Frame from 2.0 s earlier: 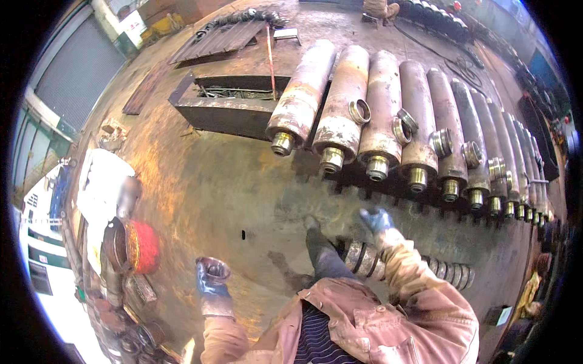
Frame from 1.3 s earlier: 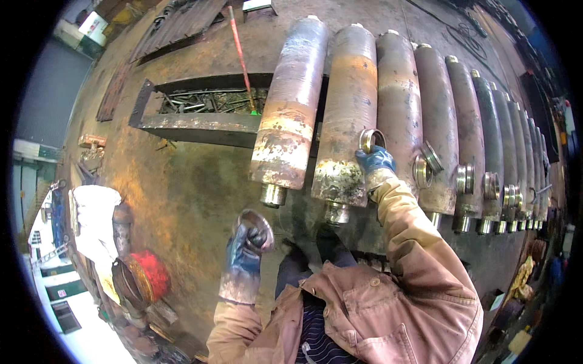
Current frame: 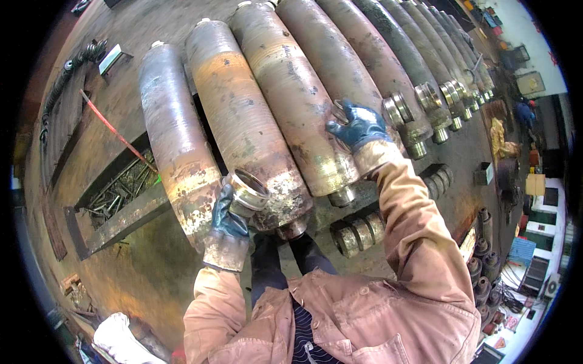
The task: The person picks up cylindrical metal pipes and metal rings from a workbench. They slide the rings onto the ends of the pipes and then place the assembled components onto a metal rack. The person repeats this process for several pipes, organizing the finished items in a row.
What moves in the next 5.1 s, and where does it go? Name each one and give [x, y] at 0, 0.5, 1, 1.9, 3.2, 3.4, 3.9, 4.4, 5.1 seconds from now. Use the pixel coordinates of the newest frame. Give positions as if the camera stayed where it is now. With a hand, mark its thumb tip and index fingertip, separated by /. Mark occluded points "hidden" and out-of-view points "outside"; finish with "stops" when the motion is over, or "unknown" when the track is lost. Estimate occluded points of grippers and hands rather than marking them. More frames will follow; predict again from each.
shiny steel ring: [241, 202] [242, 200] [243, 198] [239, 196] [133, 345] [120, 343] [94, 332] [56, 288] [33, 226]
shiny steel ring: [249, 188] [249, 185] [252, 182] [252, 192] [127, 343] [115, 337] [91, 325] [49, 287] [27, 225]
pair of steel bearing rings: [346, 118] [350, 130] [346, 135] [273, 180] [141, 308] [130, 309] [103, 307] [60, 277] [37, 220]
left hand: [232, 184]/[238, 176] [224, 184]/[234, 177] [224, 181]/[234, 173] [255, 201]/[251, 191] [132, 340]/[134, 337] [117, 338]/[118, 336] [92, 327]/[93, 326] [56, 285]/[57, 284] [34, 224]/[35, 223]
right hand: [331, 126]/[340, 104] [344, 127]/[346, 130] [338, 139]/[338, 134] [267, 200]/[265, 184] [134, 326]/[139, 323] [127, 326]/[126, 321] [98, 316]/[97, 315] [52, 283]/[54, 283] [29, 222]/[31, 223]

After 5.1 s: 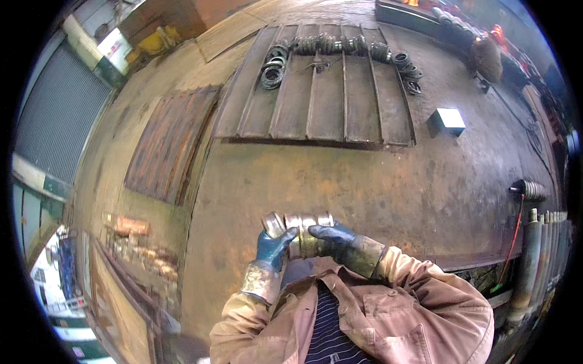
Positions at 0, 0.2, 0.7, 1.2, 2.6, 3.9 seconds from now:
shiny steel ring: [273, 225] [285, 166] [306, 80] [319, 53] [336, 71] [325, 79]
shiny steel ring: [292, 229] [301, 174] [317, 86] [325, 56] [344, 76] [337, 73]
pair of steel bearing rings: [317, 230] [321, 178] [331, 89] [335, 56] [352, 78] [345, 75]
left hand: [293, 229]/[289, 223] [304, 176]/[300, 172] [319, 85]/[315, 85] [327, 53]/[325, 56] [340, 72]/[340, 74] [326, 79]/[326, 82]
right hand: [313, 229]/[300, 228] [323, 168]/[307, 173] [337, 79]/[326, 84] [336, 49]/[330, 56] [352, 74]/[351, 78] [344, 71]/[342, 76]

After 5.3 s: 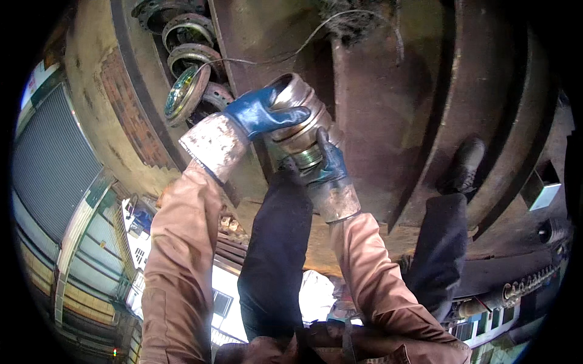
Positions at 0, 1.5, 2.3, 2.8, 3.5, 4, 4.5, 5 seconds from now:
shiny steel ring: [288, 94] [254, 80] [241, 89] [192, 109] [203, 112] [233, 94] [257, 83] [271, 92]
shiny steel ring: [297, 118] [293, 106] [293, 108] [290, 106] stops
pair of steel bearing rings: [311, 143] [305, 126] stops
thin steel wire cable: [321, 27] [321, 27] [321, 27] outside [334, 40] [326, 10] [343, 152] [326, 164]
left hand: [298, 116]/[294, 109] [288, 104]/[264, 80] [285, 100]/[262, 82] [284, 102]/[262, 81] [287, 95]/[270, 73] [273, 73]/[270, 55] [268, 60]/[271, 59] [264, 67]/[263, 64]
right hand: [316, 129]/[306, 126] [448, 41]/[443, 10] [432, 24]/[432, 22] [284, 8]/[285, 4] [277, 87]/[290, 77] [273, 88]/[288, 78] [336, 147]/[335, 146] [321, 132]/[324, 132]

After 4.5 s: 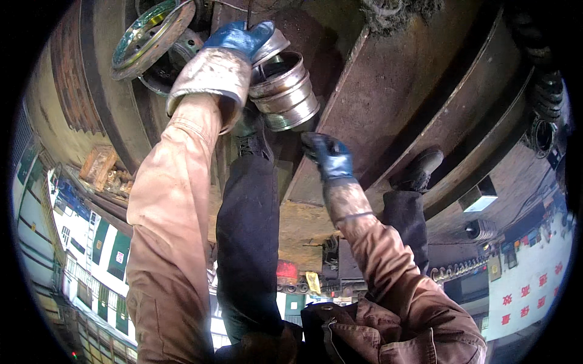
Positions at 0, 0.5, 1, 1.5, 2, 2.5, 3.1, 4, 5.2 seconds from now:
shiny steel ring: [269, 44] [265, 58] [278, 59] outside stops
thin steel wire cable: [310, 136] [284, 146] [308, 136] [326, 198] outside hidden [536, 293] [494, 286] [337, 173]
left hand: [277, 20]/[274, 19] [269, 26]/[262, 22] [267, 49]/[248, 39] [299, 172]/[334, 173] unknown
right hand: [314, 133]/[310, 132] [294, 112]/[295, 113] [316, 152]/[309, 157] [343, 307]/[327, 299] unknown

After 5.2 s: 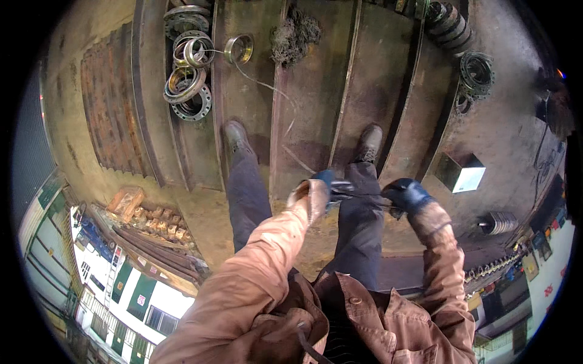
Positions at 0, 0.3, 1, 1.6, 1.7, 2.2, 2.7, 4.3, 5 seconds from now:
thin steel wire cable: [305, 167] [256, 130] [328, 83] [328, 83] hidden hidden hidden hidden hidden
left hand: [320, 193]/[316, 195] [286, 187]/[282, 170] [258, 103]/[279, 120] [375, 309]/[412, 274] [437, 320]/[454, 299] [461, 331]/[448, 336] [376, 355]/[382, 339] [318, 348]/[317, 345] [354, 303]/[354, 298]
right hand: [384, 194]/[384, 192] [355, 169]/[353, 167] [370, 226]/[368, 226] [388, 270]/[382, 267] [399, 276]/[392, 272] [322, 292]/[313, 291] [323, 312]/[324, 306] [317, 347]/[319, 345] [306, 321]/[307, 319]

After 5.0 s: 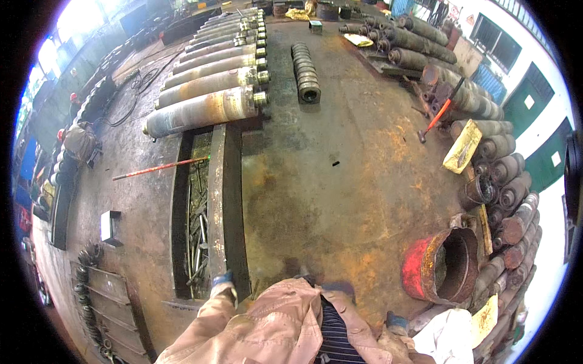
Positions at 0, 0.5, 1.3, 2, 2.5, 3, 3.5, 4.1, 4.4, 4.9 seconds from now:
left hand: [233, 268]/[228, 271] [274, 156]/[278, 160] [260, 74]/[267, 79] [254, 49]/[260, 50] [241, 46]/[246, 51] [238, 43]/[241, 49] [237, 46]/[240, 50] [237, 49]/[240, 49] [238, 52]/[241, 56] [239, 41]/[239, 44]
right hand: [390, 318]/[391, 313] [408, 235]/[407, 234] [363, 121]/[366, 125] [341, 60]/[344, 64] [292, 35]/[293, 37] [266, 30]/[267, 31] [246, 35]/[244, 33] [241, 40]/[242, 40] stops

